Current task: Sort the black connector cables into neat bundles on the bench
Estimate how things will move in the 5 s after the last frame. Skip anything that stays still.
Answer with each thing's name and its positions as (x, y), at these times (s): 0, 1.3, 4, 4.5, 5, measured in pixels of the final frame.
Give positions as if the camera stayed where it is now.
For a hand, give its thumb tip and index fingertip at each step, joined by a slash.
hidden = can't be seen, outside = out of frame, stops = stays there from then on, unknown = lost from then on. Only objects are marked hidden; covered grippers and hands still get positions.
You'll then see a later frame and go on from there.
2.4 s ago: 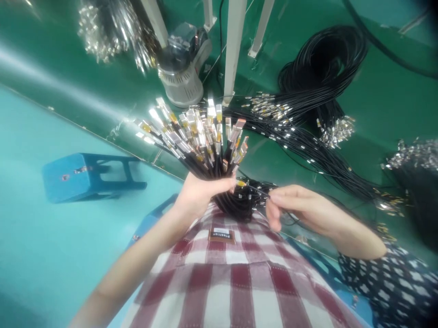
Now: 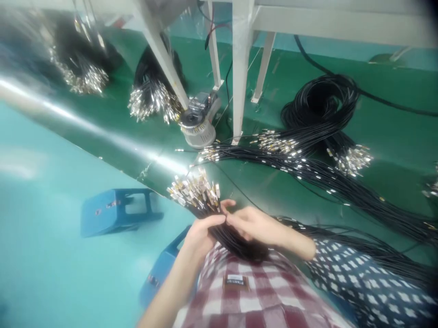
left hand: (227, 218)/(226, 214) (227, 208)/(228, 201) unknown
right hand: (225, 219)/(238, 239) (263, 224)/(260, 230) outside outside outside

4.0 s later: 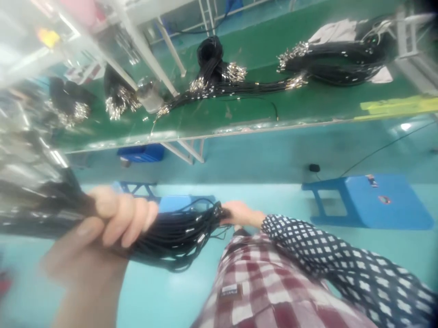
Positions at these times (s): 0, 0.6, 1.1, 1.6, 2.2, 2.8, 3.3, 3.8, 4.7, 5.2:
bundle of black connector cables: (140, 232) (203, 190) (205, 182) (204, 186) (177, 202) (216, 193) (213, 199) (289, 136) (303, 178) (307, 186)
left hand: (101, 222)/(103, 219) (208, 165)/(198, 174) (191, 158)/(181, 172) (206, 169)/(195, 179) (176, 178)/(170, 183) (236, 195)/(227, 201) unknown
right hand: (221, 219)/(219, 209) (275, 197)/(269, 191) (246, 186)/(249, 181) (268, 197)/(261, 194) (242, 200)/(241, 195) (262, 221)/(247, 181) (199, 283)/(189, 280) (276, 105)/(288, 115) (327, 144)/(343, 154) (327, 156)/(341, 163)

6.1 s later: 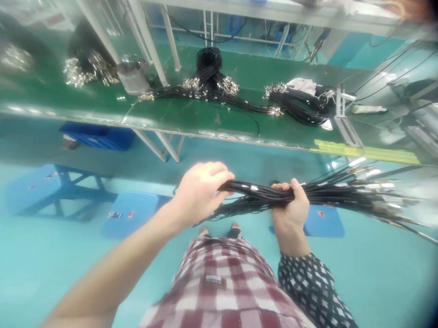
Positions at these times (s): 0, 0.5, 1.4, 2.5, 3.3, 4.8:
bundle of black connector cables: (277, 196) (291, 203) (285, 195) (288, 186) (285, 190) (305, 203)
left hand: (231, 192)/(233, 182) (252, 210)/(251, 210) (229, 201)/(228, 204) (237, 206)/(239, 208) (235, 219)/(237, 218) (237, 220)/(237, 219)
right hand: (292, 179)/(295, 187) (291, 186)/(296, 194) (292, 176)/(293, 183) (298, 164)/(299, 174) (300, 166)/(298, 177) (331, 177)/(340, 190)

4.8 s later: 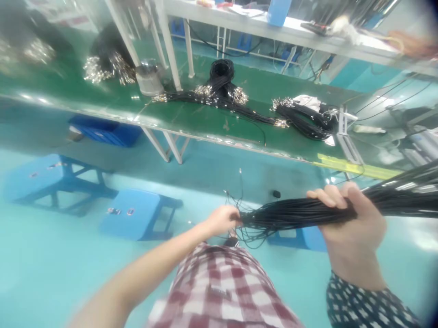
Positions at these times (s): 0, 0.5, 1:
bundle of black connector cables: (315, 211) (264, 210) (264, 217)
left hand: (243, 225)/(242, 224) (200, 205)/(197, 209) (198, 208)/(197, 213)
right hand: (343, 188)/(351, 201) (270, 200)/(277, 210) (263, 199)/(264, 207)

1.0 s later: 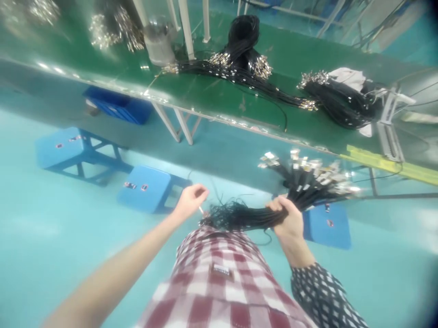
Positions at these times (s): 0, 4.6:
bundle of black connector cables: (277, 211) (320, 203)
left hand: (207, 192)/(206, 196) (237, 221)/(238, 219)
right hand: (279, 192)/(279, 201) (335, 186)/(338, 196)

